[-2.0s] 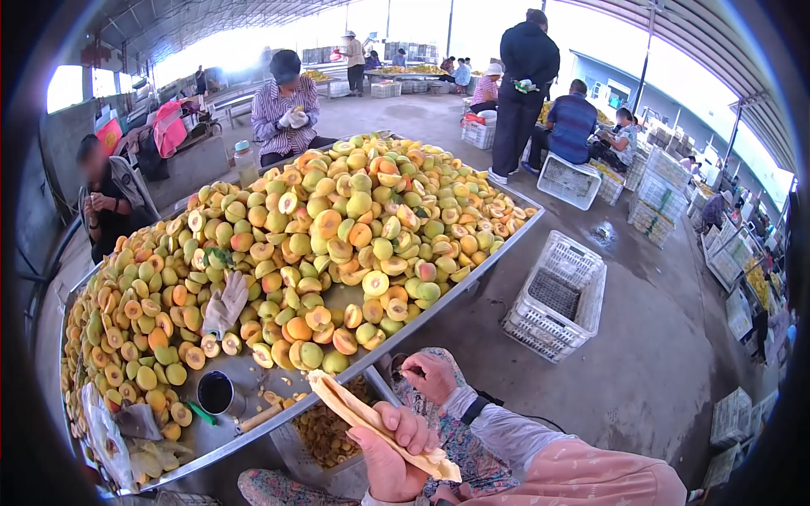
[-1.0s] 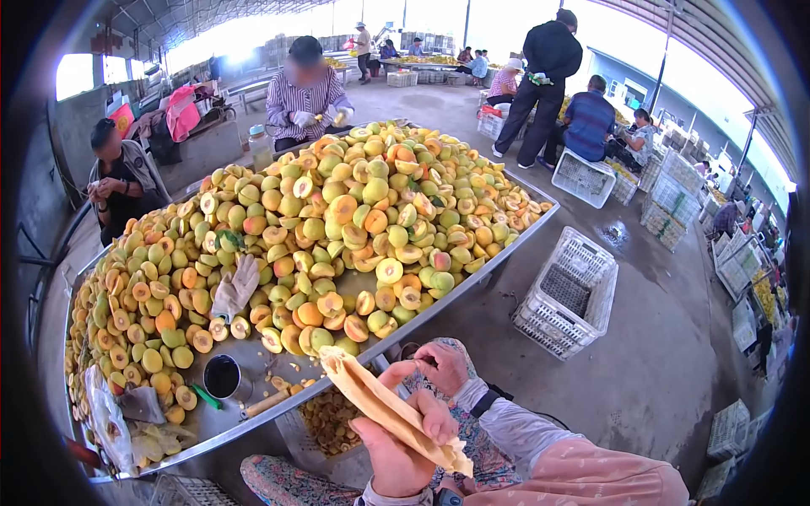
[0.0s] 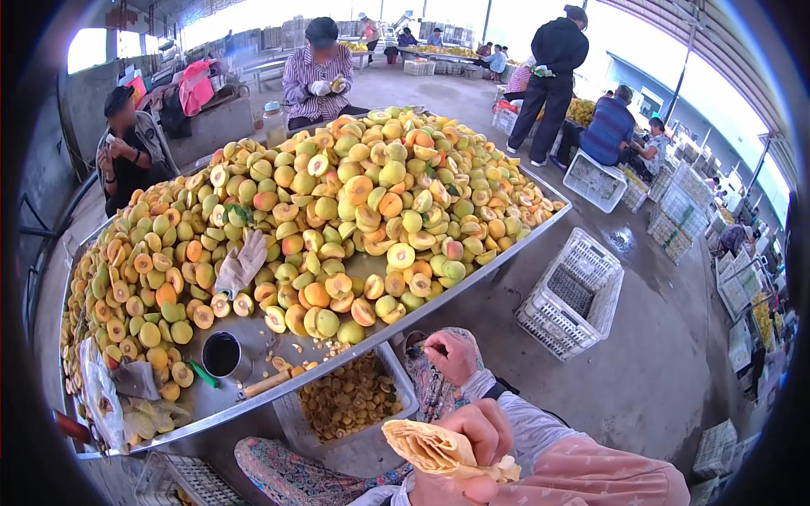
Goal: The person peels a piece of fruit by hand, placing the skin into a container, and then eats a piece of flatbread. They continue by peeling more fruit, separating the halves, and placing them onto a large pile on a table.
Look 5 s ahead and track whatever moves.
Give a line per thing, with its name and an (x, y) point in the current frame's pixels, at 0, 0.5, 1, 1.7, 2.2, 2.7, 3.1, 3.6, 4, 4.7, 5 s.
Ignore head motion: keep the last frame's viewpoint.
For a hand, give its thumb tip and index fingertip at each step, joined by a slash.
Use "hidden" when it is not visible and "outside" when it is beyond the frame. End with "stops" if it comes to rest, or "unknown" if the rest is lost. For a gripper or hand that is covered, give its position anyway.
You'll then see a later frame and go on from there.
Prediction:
rolled flatbread: (443, 453) (483, 491) (472, 496) (456, 502) (459, 499) (407, 451) (338, 448) (352, 446) (336, 418) (352, 376) (402, 387)
left hand: (483, 498)/(478, 454) (524, 479)/(487, 465) (499, 454)/(483, 458) (502, 469)/(445, 465) (472, 490)/(450, 459) (474, 493)/(441, 477) outside outside (303, 423)/(339, 408) (303, 348)/(326, 347) (363, 358)/(389, 358)

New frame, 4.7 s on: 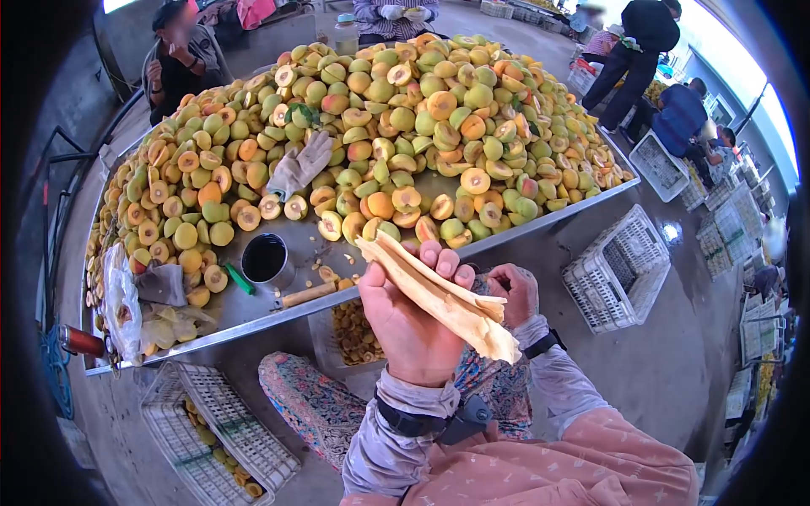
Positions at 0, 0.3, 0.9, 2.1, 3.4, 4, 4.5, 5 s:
rolled flatbread: (438, 296) (476, 318) (461, 325) (412, 288) (403, 268) (393, 275) (396, 285) (406, 281)
left hand: (383, 255)/(415, 256) (439, 278)/(469, 283) (422, 294)/(452, 280) (396, 275)/(403, 258) (399, 269)/(391, 229) (397, 284)/(380, 245) (393, 288)/(380, 253) (411, 285)/(415, 253)

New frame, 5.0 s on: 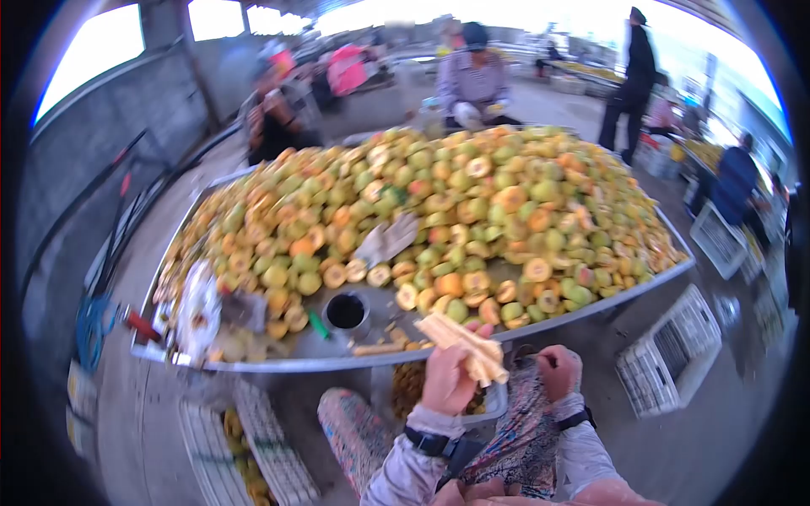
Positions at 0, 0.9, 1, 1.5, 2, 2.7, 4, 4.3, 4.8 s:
rolled flatbread: (463, 347) (427, 334) (432, 333) (448, 337) (455, 364) (441, 367) (464, 363) (468, 364) (457, 351)
small yellow-green food morsel: hidden hidden hidden hidden (544, 331) (635, 503) hidden hidden (562, 390)
left hand: (466, 350)/(474, 326) (436, 346)/(428, 311) (439, 348)/(427, 308) (456, 351)/(449, 317) (459, 368)/(452, 338) (450, 375)/(434, 348) (472, 366)/(462, 336) (473, 365)/(461, 337) (459, 354)/(461, 331)
right hand: (543, 358)/(545, 357) (541, 356)/(545, 355) (542, 356)/(545, 355) (544, 356)/(547, 353) (556, 333)/(549, 328) (671, 493)/(619, 503) unknown

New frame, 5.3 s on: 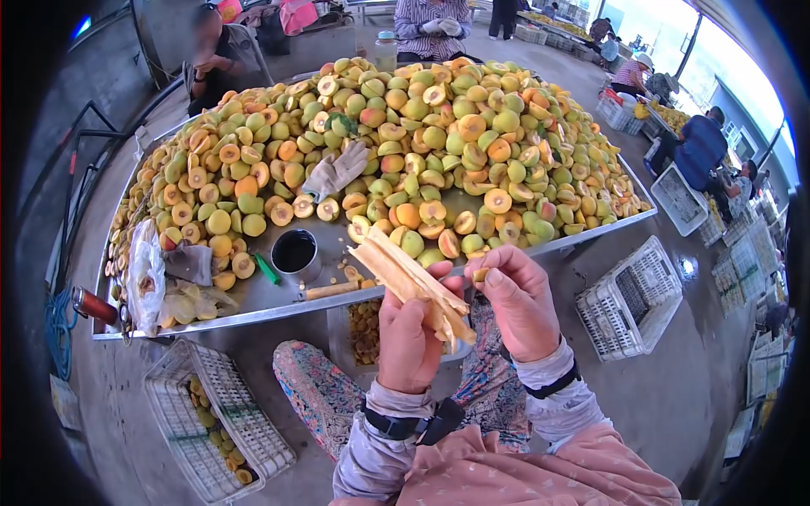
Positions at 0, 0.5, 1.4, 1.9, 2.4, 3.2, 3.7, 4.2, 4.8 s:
rolled flatbread: (411, 285) (425, 289) (500, 332) (509, 339) (499, 346) (488, 324) (528, 319) (552, 337) (584, 372)
small yellow-green food morsel: (480, 275) (485, 261) (491, 261) (500, 261) (488, 278) (510, 254) (488, 274) (490, 275) (495, 277)
left hand: (424, 305)/(430, 264) (436, 298)/(438, 278) (495, 322)/(511, 333) (525, 349)/(524, 338) (507, 360)/(513, 351) (499, 318)/(507, 325) (545, 330)/(544, 321) (579, 354)/(560, 307) (609, 401)/(599, 338)
right hand: (490, 272)/(486, 265) (497, 260)/(491, 259) (502, 261)/(502, 255) (506, 267)/(506, 261) (497, 278)/(493, 274) (514, 254)/(513, 254) (491, 276)/(494, 271) (496, 278)/(500, 274) (501, 280)/(505, 276)

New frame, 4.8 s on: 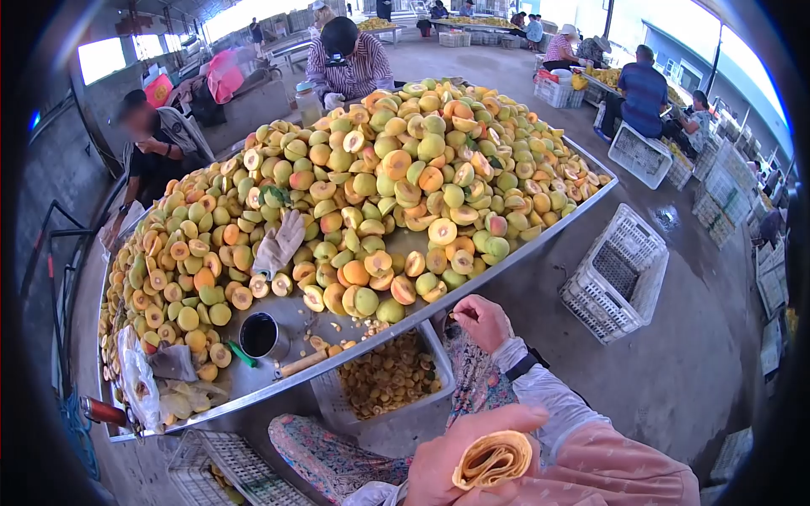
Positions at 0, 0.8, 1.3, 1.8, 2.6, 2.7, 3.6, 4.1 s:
rolled flatbread: (494, 460) (498, 496) (516, 504) hidden hidden hidden hidden hidden
left hand: (516, 494)/(521, 411) outside/(538, 449) outside/(541, 454) outside/(535, 454) outside/(527, 456) outside/(524, 454) unknown

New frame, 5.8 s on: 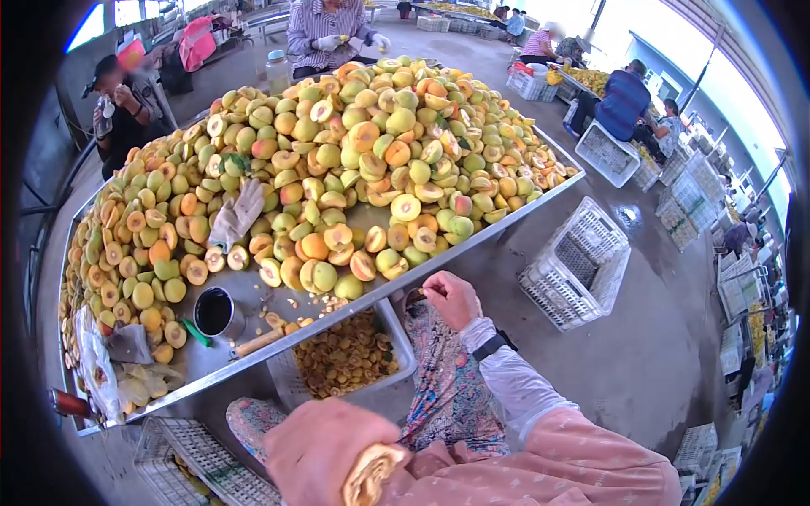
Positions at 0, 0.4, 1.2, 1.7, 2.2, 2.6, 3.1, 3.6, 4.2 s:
rolled flatbread: (372, 474) (473, 490) outside (471, 455) (437, 393) (439, 388) (454, 381) (450, 378) (448, 378)
left hand: (415, 439)/(390, 427) (483, 452)/(466, 437) (510, 488)/(499, 464) (510, 463)/(498, 422) (480, 390)/(483, 388) (465, 376)/(477, 376) (466, 384)/(457, 332) (456, 384)/(439, 321) (455, 376)/(433, 316)

